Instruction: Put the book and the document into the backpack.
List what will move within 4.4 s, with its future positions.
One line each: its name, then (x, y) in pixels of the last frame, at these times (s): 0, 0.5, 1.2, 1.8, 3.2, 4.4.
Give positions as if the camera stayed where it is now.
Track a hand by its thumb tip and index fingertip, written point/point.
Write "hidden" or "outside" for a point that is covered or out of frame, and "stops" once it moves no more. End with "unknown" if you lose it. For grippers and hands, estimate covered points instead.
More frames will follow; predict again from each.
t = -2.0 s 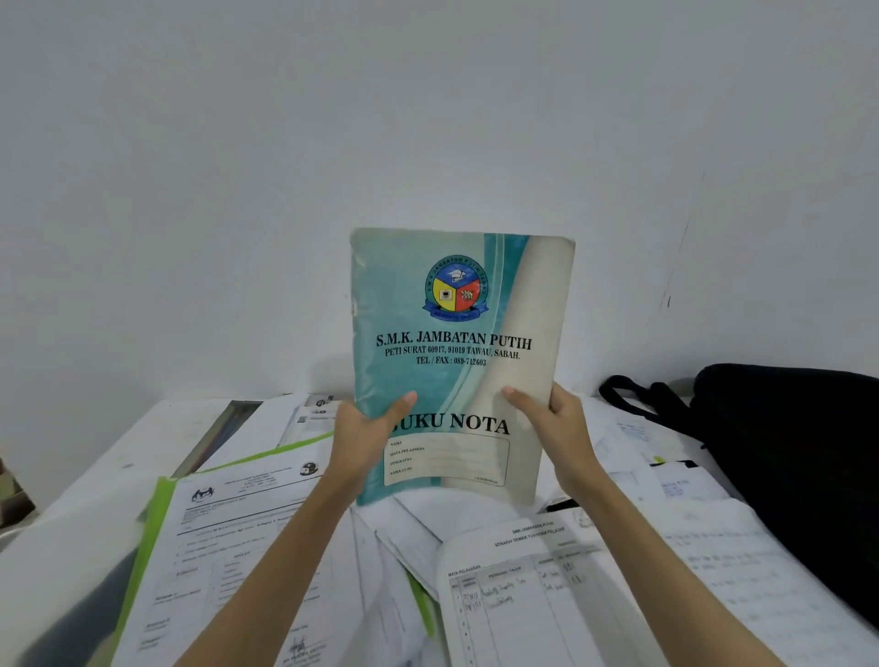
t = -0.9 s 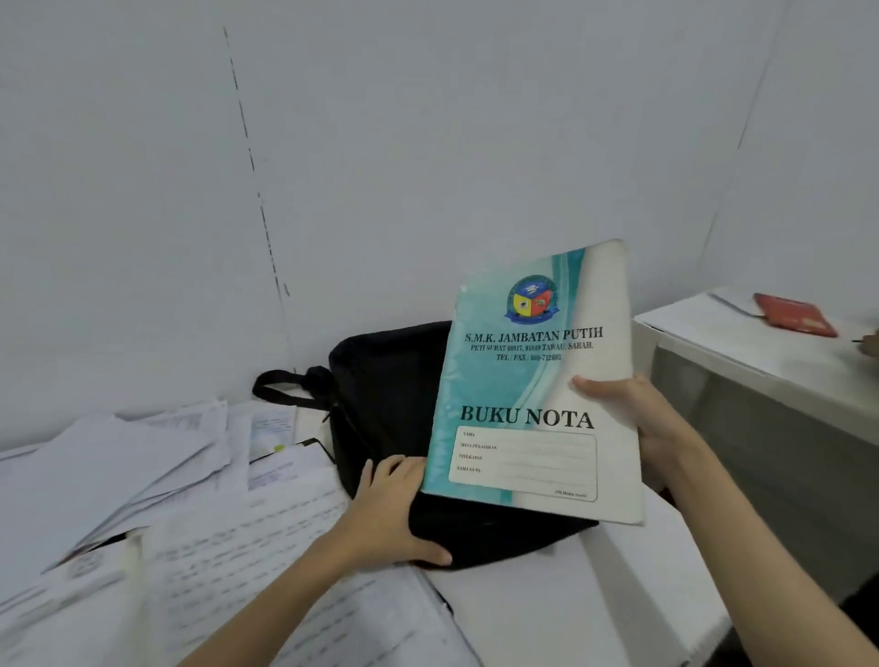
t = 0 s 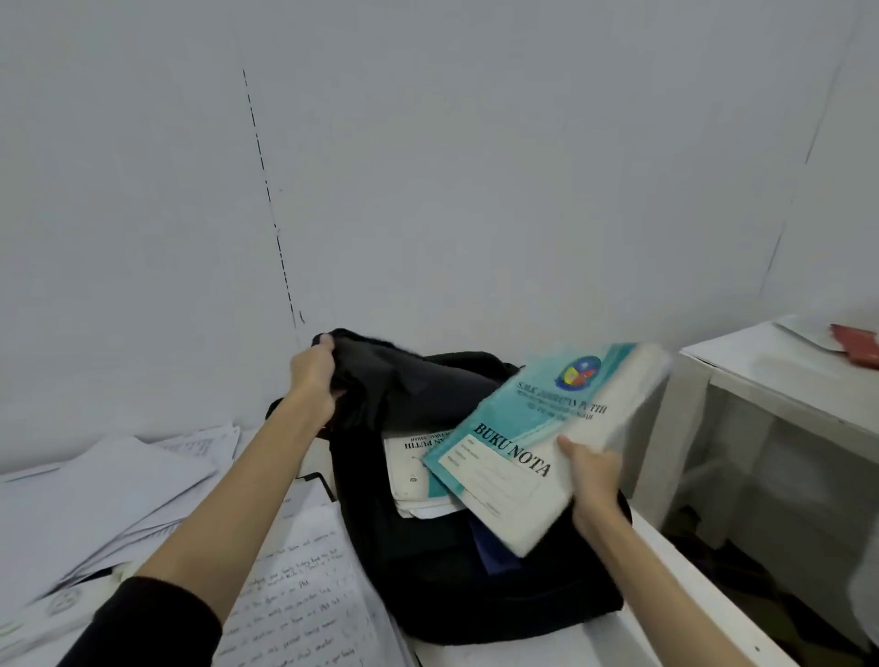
thin teal notebook: (538, 437) (498, 459) (492, 462) (467, 459) (521, 455) (521, 455)
thick green notebook: (268, 605) (268, 605) (268, 605) (268, 605) (268, 605) outside
black backpack: (460, 509) (465, 473) (472, 487) (474, 487) (479, 451) (479, 451)
left hand: (333, 337)/(341, 340) (379, 298)/(383, 304) (413, 299)/(409, 304) (415, 312)/(409, 317) (357, 435)/(347, 460) outside
right hand: (557, 444)/(565, 439) (399, 464)/(385, 491) (456, 488)/(454, 474) (485, 513)/(466, 460) (391, 417)/(394, 436) (70, 475)/(80, 456)

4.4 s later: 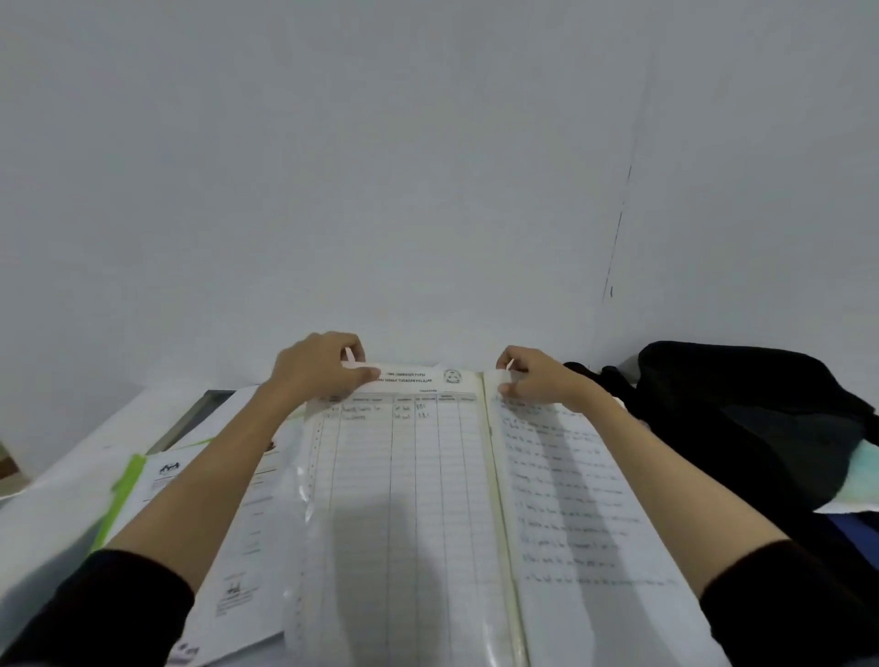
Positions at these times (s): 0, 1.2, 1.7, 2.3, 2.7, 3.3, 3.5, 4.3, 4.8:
thick green notebook: (497, 509) (518, 475) (521, 482) (462, 328) (437, 343) (440, 349) (442, 346) outside outside
black backpack: (762, 440) (762, 440) (762, 440) (762, 440) (762, 440) (762, 440) (762, 440) (762, 440) (745, 518)
left hand: (380, 368)/(360, 362) (505, 412)/(508, 413) (447, 430)/(444, 432) (403, 287)/(405, 287) (398, 327)/(398, 329) (412, 363)/(405, 355) (409, 383)/(403, 380) (677, 426)/(694, 451) (716, 433)/(723, 436)
right hand: (497, 386)/(497, 373) (534, 353)/(535, 392) (549, 429)/(579, 437) (527, 287)/(527, 319) (484, 319)/(500, 309) (477, 345)/(481, 342) (478, 347)/(482, 340) outside outside

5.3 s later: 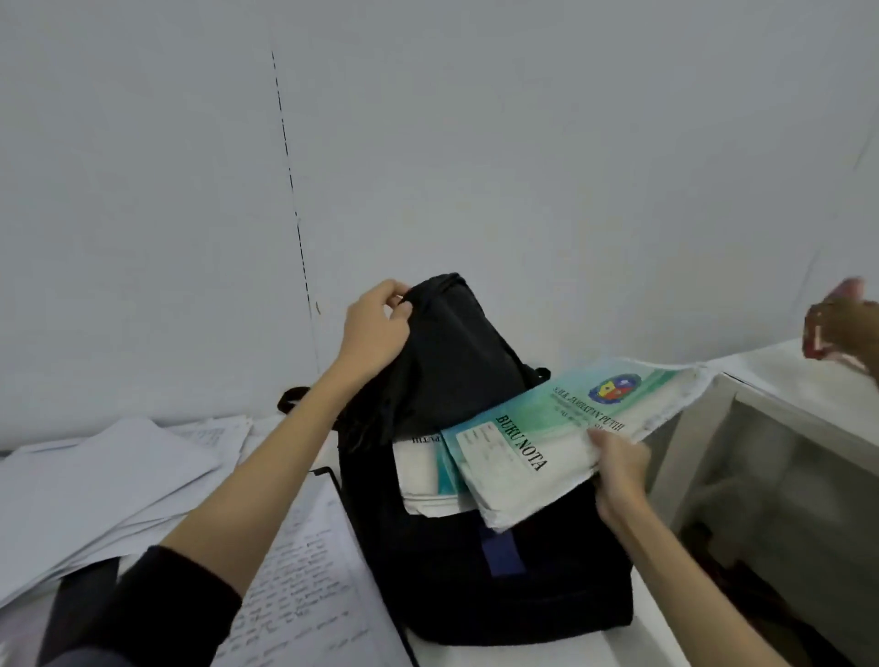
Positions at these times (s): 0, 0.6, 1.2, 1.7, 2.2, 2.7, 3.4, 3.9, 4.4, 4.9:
thick green notebook: (563, 433) (515, 454) (509, 452) (489, 455) (473, 464) (467, 462) (527, 477) (527, 477) hidden hidden
black backpack: (481, 488) (486, 480) (492, 486) (491, 480) (492, 485) (496, 483) (425, 433) stops
stack of blank white papers: (96, 495) (96, 495) (96, 495) (96, 495) (96, 495) (96, 495) (96, 495) (73, 505) (74, 514) (74, 500)
left hand: (402, 299)/(414, 295) (439, 311)/(455, 303) (451, 314)/(470, 302) (451, 314)/(470, 304) (461, 318)/(483, 309) (447, 323)/(467, 314) (370, 426)/(382, 421) (13, 609)/(11, 556) outside outside
right hand: (585, 437)/(590, 419) (438, 477)/(429, 500) (529, 495)/(508, 481) (410, 489)/(422, 462) (455, 499)/(460, 453) (523, 470)/(497, 452) (415, 420)/(414, 419) (92, 546)/(75, 532) outside outside

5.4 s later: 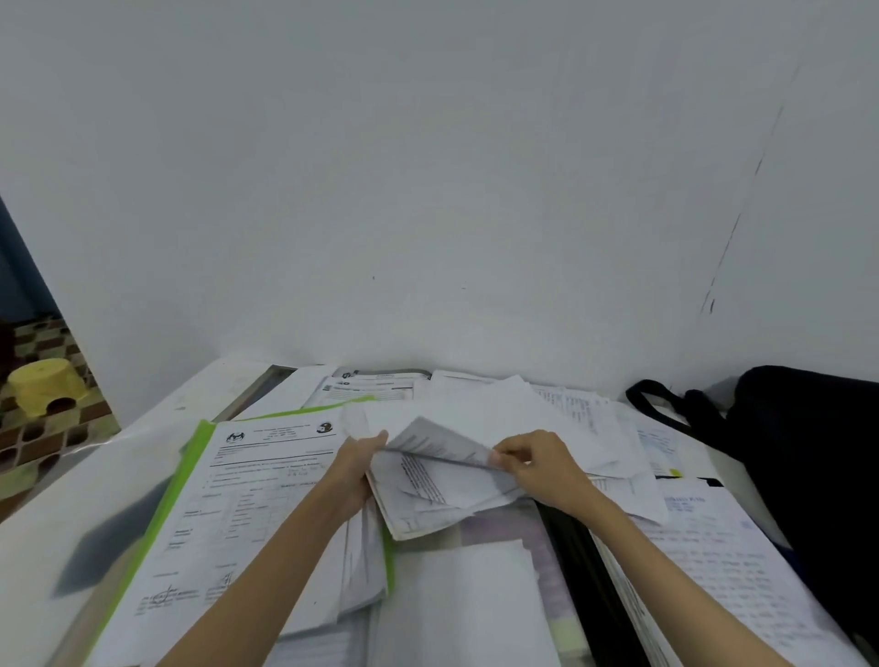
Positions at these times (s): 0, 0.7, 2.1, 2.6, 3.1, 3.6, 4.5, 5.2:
stack of blank white papers: (481, 447) (480, 444) (548, 418) (535, 418) (530, 433) (536, 455) (573, 509) (595, 436)
left hand: (387, 430)/(398, 438) (383, 426)/(350, 392) (499, 384)/(491, 379) (524, 390)/(511, 379) (505, 400)/(491, 383) (484, 411)/(456, 409) (502, 464)/(476, 417) (521, 421)/(514, 387)
right hand: (487, 453)/(486, 465) (493, 483)/(489, 458) (525, 482)/(550, 486) (579, 500)/(577, 437) (588, 486)/(629, 456) (614, 470)/(629, 496) (616, 503)/(607, 490) (637, 437)/(641, 420)

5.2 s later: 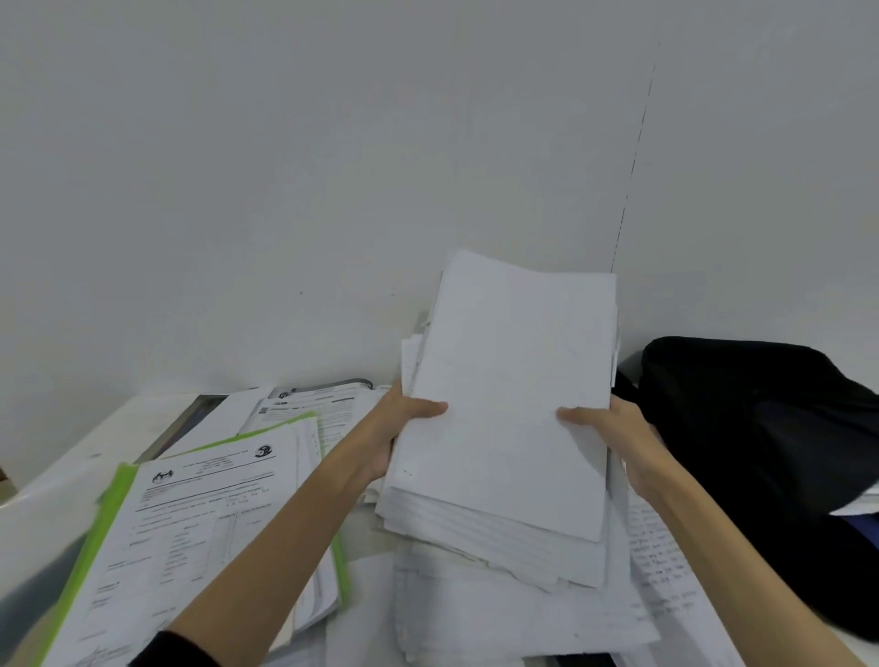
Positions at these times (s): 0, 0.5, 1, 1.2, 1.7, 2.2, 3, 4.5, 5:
stack of blank white papers: (511, 413) (505, 275) (480, 376) (483, 367) (472, 375) (396, 369) (228, 557) (214, 500) (214, 500)
bunch of printed papers: hidden (499, 547) (499, 547) (499, 547) (499, 547) (499, 547) (499, 547) (521, 457) (494, 432)
left hand: (453, 413)/(446, 382) (447, 293)/(432, 260) (430, 341)/(424, 336) (437, 338)/(424, 328) (426, 370)/(425, 371) (338, 351)/(329, 362) (173, 513)/(146, 483) (434, 403)/(421, 392) (439, 414)/(416, 398)
right hand: (556, 411)/(559, 396) (560, 308)/(569, 285) (528, 363)/(536, 335) (537, 346)/(541, 329) (550, 359)/(534, 365) (459, 342)/(470, 325) (341, 460)/(341, 474) (609, 421)/(611, 417) (608, 427)/(608, 420)

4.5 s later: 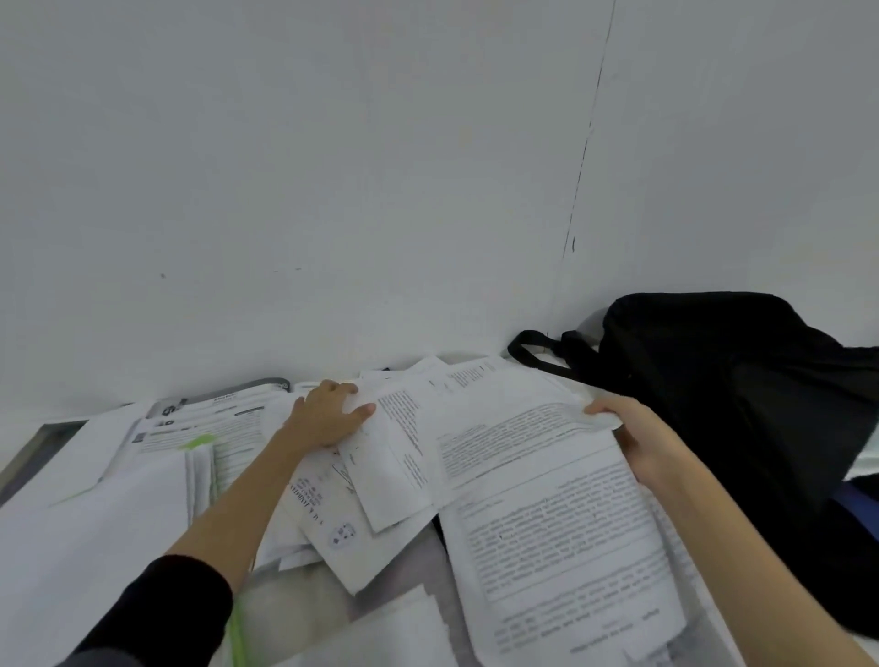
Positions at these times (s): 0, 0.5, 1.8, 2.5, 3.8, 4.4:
bunch of printed papers: (481, 481) (444, 452) (478, 526) (409, 238) (361, 450) (381, 462)
left hand: (370, 402)/(354, 387) (376, 417)/(347, 396) (418, 453)/(410, 445) (339, 265)/(324, 233) (396, 487)/(407, 502) (357, 499)/(323, 499)
right hand: (581, 414)/(583, 411) (579, 420)/(580, 414) (551, 453)/(569, 458) (492, 240)/(493, 215) (387, 355)/(366, 334) (407, 401)/(392, 390)

